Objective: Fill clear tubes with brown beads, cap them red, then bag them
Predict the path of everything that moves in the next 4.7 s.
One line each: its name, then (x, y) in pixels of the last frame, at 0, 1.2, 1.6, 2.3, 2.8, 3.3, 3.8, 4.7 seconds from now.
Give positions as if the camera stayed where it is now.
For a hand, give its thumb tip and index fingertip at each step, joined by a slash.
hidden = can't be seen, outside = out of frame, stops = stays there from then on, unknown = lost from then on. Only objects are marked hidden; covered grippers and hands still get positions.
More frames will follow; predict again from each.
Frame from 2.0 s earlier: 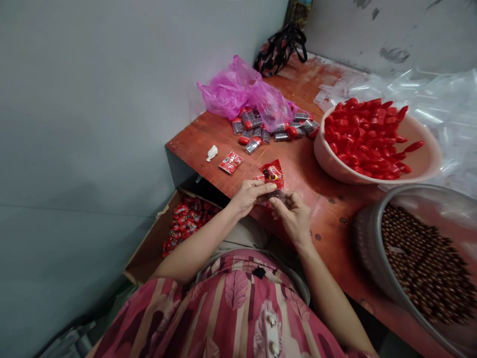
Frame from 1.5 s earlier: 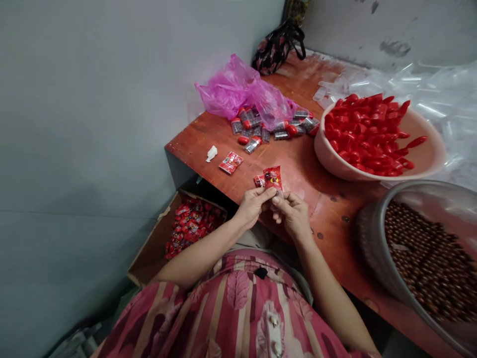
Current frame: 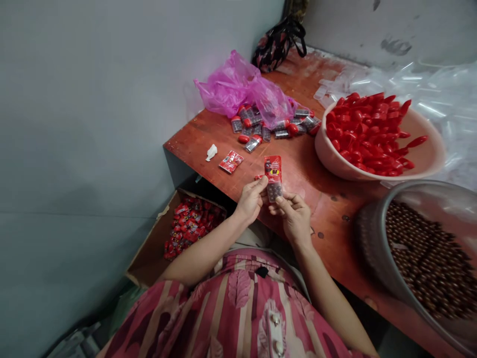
red-capped bead tube: (274, 185) (277, 186) (277, 187) (272, 185) (277, 189) (194, 194) hidden hidden
red printed wrapper: (274, 172) (276, 175) (277, 176) (271, 173) (276, 182) (191, 190) hidden hidden
red printed wrapper: hidden hidden hidden hidden hidden (267, 185) (267, 186) (254, 174)
left hand: (269, 174)/(271, 184) (268, 183)/(268, 187) (267, 184)/(267, 191) (272, 176)/(271, 186) (283, 191)/(280, 200) (196, 204)/(220, 196) (267, 187)/(269, 180) (261, 177)/(257, 187)
right hand: (277, 197)/(280, 196) (278, 199)/(283, 198) (278, 200)/(283, 200) (276, 198)/(280, 197) (281, 197)/(286, 199) (284, 191)/(288, 189) (283, 188)/(285, 191) (276, 130)/(281, 135)

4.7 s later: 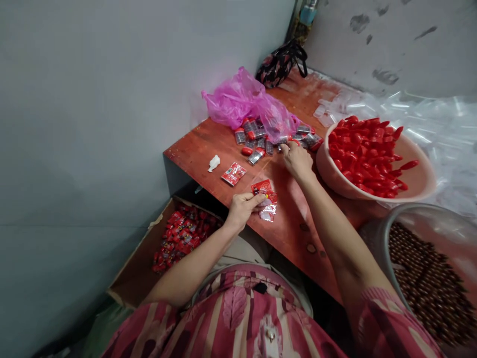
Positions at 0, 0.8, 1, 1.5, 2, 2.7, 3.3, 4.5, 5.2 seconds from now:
red-capped bead tube: (282, 148) (283, 204) (284, 206) (294, 209) (293, 210) (290, 208) (286, 212) hidden hidden
red printed wrapper: (262, 191) (257, 188) (268, 193) (288, 192) (288, 192) (287, 195) (282, 201) hidden hidden
red printed wrapper: hidden hidden hidden hidden hidden hidden hidden (272, 203) (272, 193)
left hand: (268, 194)/(262, 203) (257, 180)/(256, 186) (270, 184)/(267, 191) (296, 199)/(288, 203) (296, 203)/(287, 210) (291, 200)/(286, 213) (294, 208)/(289, 218) (275, 210)/(273, 196) (274, 200)/(271, 187)
right hand: (281, 146)/(285, 151) (282, 209)/(284, 200) (281, 212)/(285, 203) (289, 214)/(291, 213) (287, 214)/(291, 213) (288, 216)/(289, 217) (282, 218)/(284, 218) (289, 214)/(287, 216) (277, 194)/(282, 186)

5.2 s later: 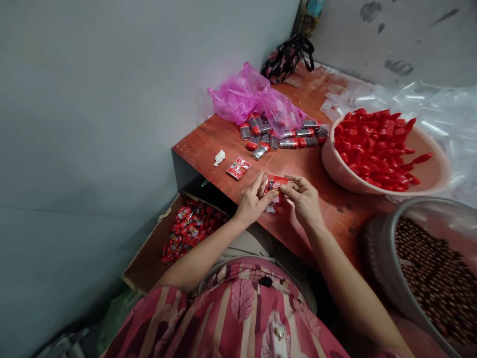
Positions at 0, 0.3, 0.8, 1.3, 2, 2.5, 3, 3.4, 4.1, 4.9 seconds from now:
red-capped bead tube: (261, 150) (261, 150) (270, 159) (277, 196) (289, 200) (282, 197) (283, 201) (195, 204) hidden hidden
red printed wrapper: (275, 185) (264, 183) (246, 181) (271, 183) (286, 182) (279, 184) (280, 192) (191, 204) hidden hidden
red printed wrapper: hidden hidden hidden hidden hidden hidden hidden (275, 195) (277, 192) (261, 178)
right hand: (280, 186)/(285, 179) (264, 156)/(268, 164) (264, 157)/(267, 157) (275, 204)/(275, 202) (293, 203)/(288, 208) (284, 208)/(284, 202) (283, 206)/(290, 205) (293, 200)/(294, 202) (285, 189)/(287, 185) (273, 145)/(276, 148)

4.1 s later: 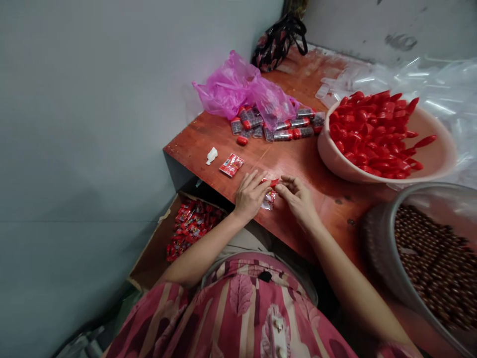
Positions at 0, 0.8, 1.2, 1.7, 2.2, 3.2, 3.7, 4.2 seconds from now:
red-capped bead tube: (282, 135) (280, 135) (280, 152) (280, 167) (274, 188) (276, 191) (278, 204) (267, 188)
red printed wrapper: (271, 188) (253, 174) (247, 175) (246, 177) (264, 178) (274, 176) (282, 193) (263, 174)
left hand: (269, 189)/(274, 183) (254, 174)/(254, 181) (248, 174)/(246, 182) (246, 172)/(243, 176) (261, 171)/(259, 176) (282, 185)/(280, 190) (288, 203)/(274, 212) (270, 179)/(270, 185)
right hand: (278, 185)/(281, 180) (265, 139)/(269, 142) (273, 160)/(265, 158) (274, 170)/(281, 164) (271, 197)/(279, 187) (280, 194)/(291, 190) (285, 189)/(286, 177) (278, 200)/(282, 192)

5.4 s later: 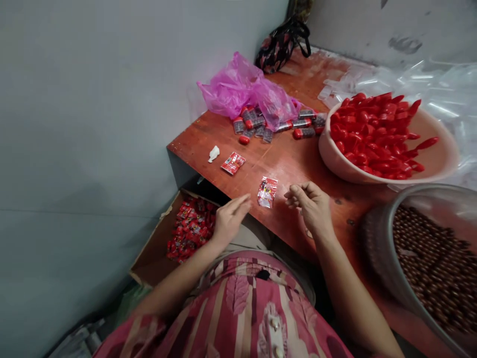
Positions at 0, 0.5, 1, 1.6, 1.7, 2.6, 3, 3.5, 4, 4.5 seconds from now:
red-capped bead tube: (304, 132) (304, 132) (304, 132) (303, 129) (304, 129) (279, 183) (277, 193) (282, 193) (284, 192) (287, 192)
red printed wrapper: (268, 190) (270, 188) (268, 180) (246, 179) (243, 178) (251, 173) (263, 174) (267, 174) stops
left hand: (248, 203)/(249, 197) (267, 187)/(272, 182) (266, 180)/(264, 190) (250, 176)/(247, 183) (246, 174)/(244, 181) (249, 170)/(248, 173) (261, 169)/(261, 173) (267, 169)/(268, 174) stops
right hand: (292, 186)/(293, 193) (281, 183)/(283, 183) (273, 177)/(281, 170) (297, 126)/(306, 126) (296, 128)/(302, 130) (280, 186)/(277, 189) (276, 199)/(275, 198) (281, 200)/(279, 200) (282, 199)/(280, 199) (286, 198)/(284, 199)

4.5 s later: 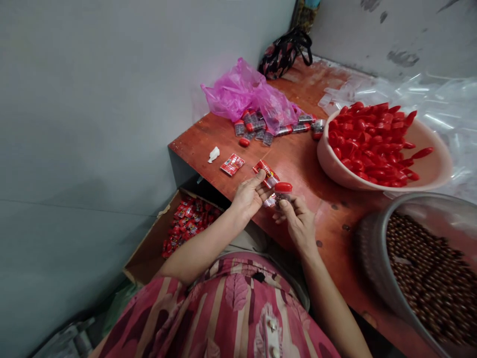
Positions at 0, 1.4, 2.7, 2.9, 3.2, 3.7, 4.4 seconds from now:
red-capped bead tube: (283, 194) (283, 198) (266, 198) (271, 199) (267, 196) (266, 195) (279, 198)
red printed wrapper: (266, 174) (278, 183) (263, 185) (269, 185) (264, 185) (264, 185) (277, 189)
left hand: (264, 170)/(264, 175) (288, 191)/(284, 198) (270, 189)/(271, 199) (276, 194)/(274, 203) (272, 190)/(270, 195) (279, 194)/(278, 197) (279, 198)/(276, 210)
right hand: (282, 201)/(281, 202) (281, 202)/(279, 207) (271, 207)/(279, 203) (277, 204)/(281, 204) (270, 209)/(278, 206) (268, 212)/(277, 211) (280, 202)/(288, 205)

